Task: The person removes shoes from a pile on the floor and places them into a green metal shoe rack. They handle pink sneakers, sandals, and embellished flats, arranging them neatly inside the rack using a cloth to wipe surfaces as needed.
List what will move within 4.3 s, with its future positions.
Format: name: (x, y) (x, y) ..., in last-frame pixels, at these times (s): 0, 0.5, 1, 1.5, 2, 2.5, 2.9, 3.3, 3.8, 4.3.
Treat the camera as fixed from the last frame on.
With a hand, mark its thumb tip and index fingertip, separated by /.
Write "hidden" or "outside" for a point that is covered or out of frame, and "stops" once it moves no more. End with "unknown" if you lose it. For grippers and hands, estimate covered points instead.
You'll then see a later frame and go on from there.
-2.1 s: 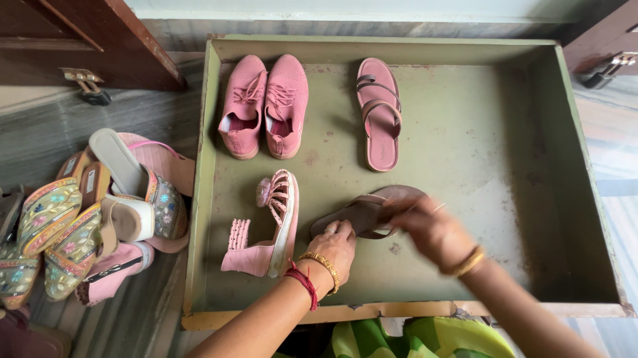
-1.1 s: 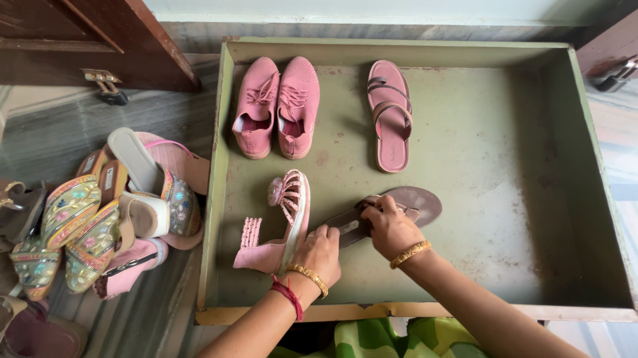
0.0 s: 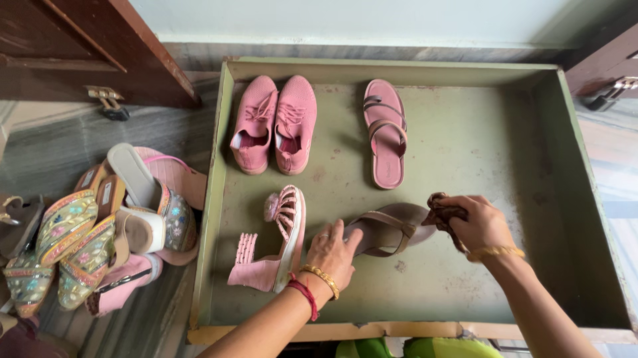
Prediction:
brown patterned cloth: (445, 217) (481, 234) (484, 233) (456, 231) (375, 238) (370, 239) (395, 225) (476, 212) (437, 156) (423, 166)
brown thong sandal: (387, 229) (422, 211) (449, 174) (455, 185) stops
embroidered mule with tan sole: (72, 214) (72, 214) (72, 214) (72, 214) (72, 214) (86, 208) (171, 185) (335, 176) (381, 206) (382, 206)
left hand: (347, 267)/(353, 232) (390, 245)/(387, 214) (428, 207)/(420, 181) (412, 217)/(402, 195) (230, 212)/(220, 200) (110, 207)/(81, 192) (150, 153)/(140, 141) (293, 165)/(300, 158) (376, 215)/(374, 145) (363, 203)/(367, 141)
right hand: (452, 220)/(441, 202) (489, 240)/(482, 218) (495, 243)/(489, 219) (466, 241)/(458, 218) (382, 242)/(373, 222) (380, 243)/(369, 221) (408, 229)/(397, 205) (487, 231)/(489, 192) (437, 180)/(428, 142) (434, 192)/(422, 164)

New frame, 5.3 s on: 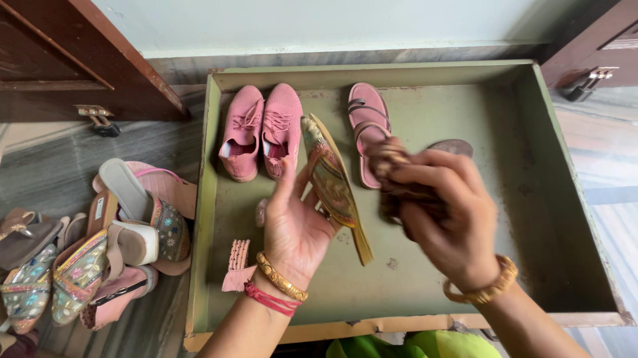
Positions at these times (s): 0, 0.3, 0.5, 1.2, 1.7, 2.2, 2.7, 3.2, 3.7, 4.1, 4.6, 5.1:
brown patterned cloth: (401, 184) (356, 262) (441, 206) (411, 277) (468, 252) (484, 233) (399, 228) (353, 235) (351, 236) (378, 225) (436, 218) (414, 223)
embroidered mule with tan sole: (334, 184) (323, 173) (347, 199) (363, 228) (467, 212) (469, 209) stops
beige bow sandal with white sole: (132, 245) (132, 245) (132, 245) (132, 245) (132, 245) (132, 245) (132, 245) (131, 238) (86, 236) (143, 245) (333, 170) (352, 219)
left hand: (283, 163)/(318, 154) (273, 154)/(305, 143) (364, 206)/(363, 183) (367, 278)/(374, 278) (400, 237)/(414, 239) (371, 251)/(376, 246) (330, 236)/(329, 226) (161, 249)/(115, 234) (56, 217)/(30, 213) (143, 180)/(127, 160) (380, 185)/(380, 183) (372, 269)/(369, 261)
right hand: (409, 208)/(400, 182) (365, 282)/(351, 273) (453, 227)/(439, 204) (422, 281)/(389, 242) (470, 251)/(464, 237) (484, 232)/(479, 217) (402, 229)/(395, 210) (356, 236)/(347, 217) (354, 237)/(347, 219) (382, 225)/(375, 205) (446, 220)/(441, 198) (420, 226)/(413, 205)

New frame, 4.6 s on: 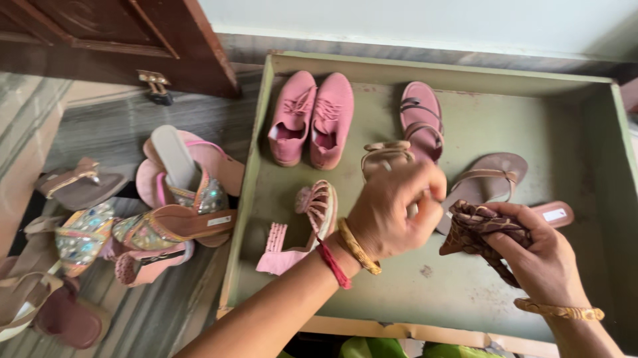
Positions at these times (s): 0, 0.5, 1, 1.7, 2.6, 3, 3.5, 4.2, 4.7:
brown patterned cloth: (480, 234) (454, 235) (385, 245) (408, 199) (423, 262) (447, 276) (453, 261) (431, 256) (412, 255)
beige bow sandal with white sole: (391, 174) (389, 222) (388, 230) (392, 243) (396, 235) (383, 212) (373, 161) (369, 165) (369, 165)
left hand: (434, 194)/(436, 193) (403, 277)/(401, 267) (375, 282)/(383, 264) (382, 278)/(387, 258) (381, 260)/(389, 257) (378, 206)/(382, 207) (385, 172)/(385, 166) (243, 204)/(241, 193) (180, 248)/(175, 232)
right hand: (492, 237)/(488, 213) (460, 239)/(454, 216) (393, 256)/(384, 241) (421, 206)/(407, 186) (434, 270)/(418, 251) (456, 285)/(442, 259) (460, 271)/(455, 246) (435, 264)/(432, 237) (418, 264)/(412, 239)

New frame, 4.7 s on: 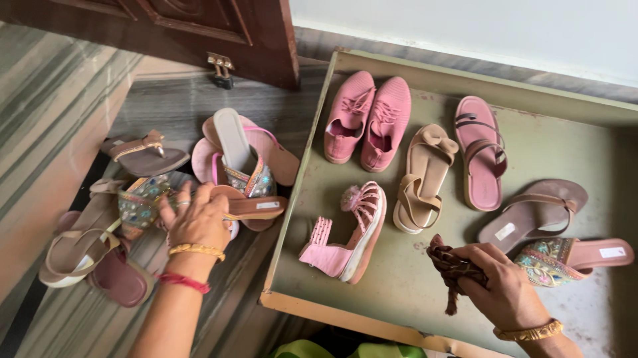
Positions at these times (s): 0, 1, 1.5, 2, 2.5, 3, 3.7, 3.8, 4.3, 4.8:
brown patterned cloth: (454, 268) (587, 236) (487, 219) (481, 262) (471, 242) (554, 243) (517, 248) (547, 258) (546, 278) (545, 265)
embroidered mule with tan sole: (227, 205) (442, 202) (463, 212) (453, 177) (456, 185) (440, 226) (443, 260) (452, 257) (503, 182) (495, 187)
left hand: (224, 224)/(223, 209) (381, 175)/(425, 177) (484, 250)/(490, 219) (377, 158)/(443, 149) (376, 165)/(449, 161) (441, 272)/(440, 258) (444, 299)/(448, 289) (452, 299)/(453, 282) (514, 195)/(529, 187) (525, 228)/(523, 241)
right hand: (459, 278)/(456, 252) (578, 265)/(601, 231) (495, 246)/(493, 211) (488, 282)/(488, 254) (455, 261)/(459, 240) (567, 265)/(592, 223) (510, 267)/(509, 240) (545, 268)/(551, 242) (551, 290)/(558, 268) (555, 268)/(551, 249)

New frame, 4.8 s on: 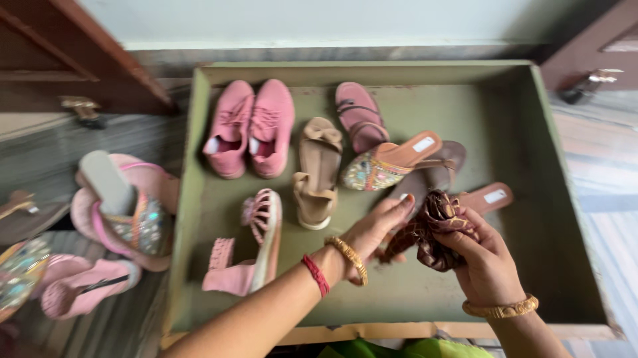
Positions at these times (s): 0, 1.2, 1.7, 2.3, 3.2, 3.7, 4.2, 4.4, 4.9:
brown patterned cloth: (437, 231) (280, 247) (294, 251) (308, 255) (277, 207) (368, 206) (363, 235) (428, 231) (416, 249)
light pink flip-flop: (110, 229) (110, 229) (110, 229) (118, 245) (245, 212) (317, 235) (352, 229) (339, 249) (394, 208)
left hand: (410, 202)/(419, 212) (275, 246)/(266, 228) (198, 238)/(188, 227) (92, 227)/(93, 238) (261, 231)/(253, 235) (318, 261)/(316, 253) (344, 262)/(338, 256) (335, 245)/(325, 243) (387, 218)/(379, 223)
right hand: (444, 232)/(439, 214) (290, 250)/(282, 214) (299, 250)/(291, 225) (310, 253)/(304, 229) (289, 230)/(278, 208) (377, 223)/(370, 201) (391, 250)/(374, 235) (427, 240)/(420, 212) (423, 259)/(419, 231)

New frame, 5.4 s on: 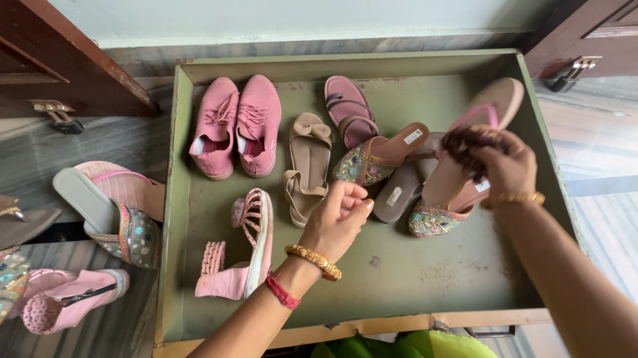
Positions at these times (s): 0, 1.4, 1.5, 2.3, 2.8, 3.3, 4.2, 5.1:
brown patterned cloth: (471, 147) (346, 222) (346, 222) (365, 230) (367, 229) (366, 234) (364, 237) (369, 265)
light pink flip-flop: (473, 144) (464, 177) stops
light pink flip-flop: (124, 188) (124, 188) (124, 188) (124, 188) (121, 174) (121, 191) (103, 190) (335, 267)
left hand: (370, 205)/(363, 198) (114, 147)/(122, 154) (103, 145)/(123, 160) (111, 146)/(129, 154) (182, 158)/(155, 156) (181, 191)/(163, 182) (73, 164)/(110, 162) (342, 263)/(345, 262)
right hand: (477, 148)/(479, 129) (345, 225)/(344, 204) (346, 225)/(345, 204) (366, 231)/(363, 211) (367, 231)/(364, 212) (367, 236)/(363, 217) (366, 239)/(362, 218) (379, 270)/(364, 250)

